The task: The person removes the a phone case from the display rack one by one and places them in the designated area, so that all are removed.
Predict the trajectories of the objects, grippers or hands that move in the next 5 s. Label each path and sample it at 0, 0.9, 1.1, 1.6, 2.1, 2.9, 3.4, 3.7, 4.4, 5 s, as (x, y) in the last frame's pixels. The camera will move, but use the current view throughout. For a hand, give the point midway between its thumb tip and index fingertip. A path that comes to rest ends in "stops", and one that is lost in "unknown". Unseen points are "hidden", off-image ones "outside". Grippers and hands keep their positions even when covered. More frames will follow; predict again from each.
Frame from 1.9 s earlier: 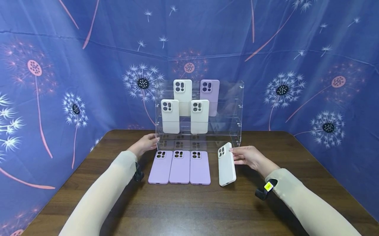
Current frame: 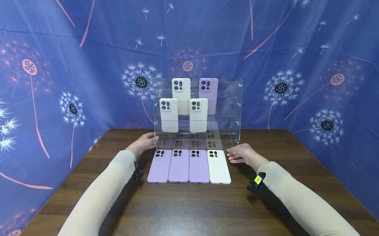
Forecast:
white phone case: (198, 115) (198, 115) (198, 115) (198, 115) (198, 115) (198, 116) (197, 115) (198, 113) (198, 108) (200, 100)
right hand: (232, 153) (232, 133) (230, 130) (223, 118) (216, 111) (210, 115) (209, 115) (209, 114) (210, 107) (213, 97)

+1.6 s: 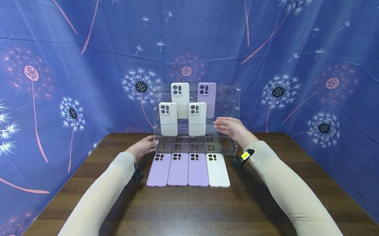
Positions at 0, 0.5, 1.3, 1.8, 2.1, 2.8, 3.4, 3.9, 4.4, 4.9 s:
white phone case: (197, 119) (197, 119) (197, 119) (196, 118) (197, 117) (197, 111) (198, 103) (207, 109) (219, 121) (230, 140)
right hand: (222, 121) (215, 115) (209, 118) (207, 119) (207, 117) (208, 110) (211, 101) (220, 106) (232, 119) (243, 138)

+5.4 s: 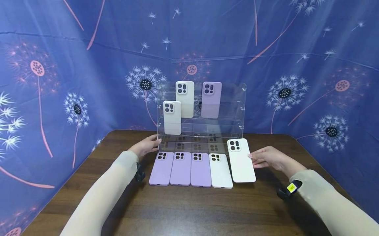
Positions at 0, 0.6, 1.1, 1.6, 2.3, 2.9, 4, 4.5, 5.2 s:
white phone case: (241, 160) (246, 172) (244, 172) (243, 172) (246, 172) stops
right hand: (252, 159) (253, 171) (253, 172) (252, 169) (252, 157) (246, 145) (211, 120) (201, 111) (183, 113)

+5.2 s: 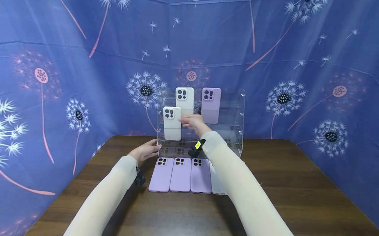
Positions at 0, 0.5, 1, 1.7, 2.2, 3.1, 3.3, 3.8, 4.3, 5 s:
white phone case: (172, 123) (172, 123) (173, 121) (172, 111) (172, 122) (175, 178) (173, 192) (174, 214) (173, 218) (172, 219)
right hand: (183, 118) (183, 121) (184, 119) (183, 108) (185, 119) (187, 175) (186, 189) (187, 210) (187, 214) (189, 214)

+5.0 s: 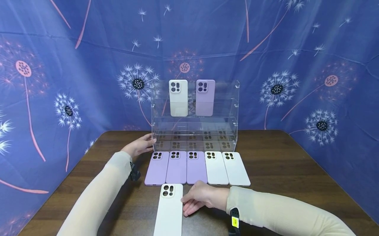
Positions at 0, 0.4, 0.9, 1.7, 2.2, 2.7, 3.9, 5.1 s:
purple phone case: (205, 98) (205, 98) (205, 98) (205, 98) (205, 98) (205, 98) (205, 98) (215, 82)
right hand: (185, 206) (183, 190) (181, 175) (192, 141) (203, 120) (215, 95) (216, 96) (228, 77)

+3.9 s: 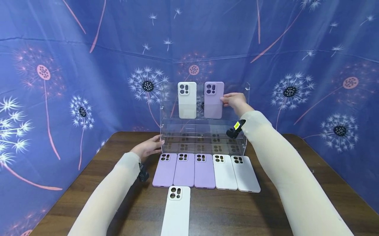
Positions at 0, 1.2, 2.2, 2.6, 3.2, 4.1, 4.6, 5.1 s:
purple phone case: (214, 100) (224, 84) (215, 115) (211, 134) (208, 167) (207, 207) (205, 211) (203, 214)
right hand: (225, 98) (238, 79) (229, 110) (225, 129) (221, 162) (218, 203) (217, 208) (216, 211)

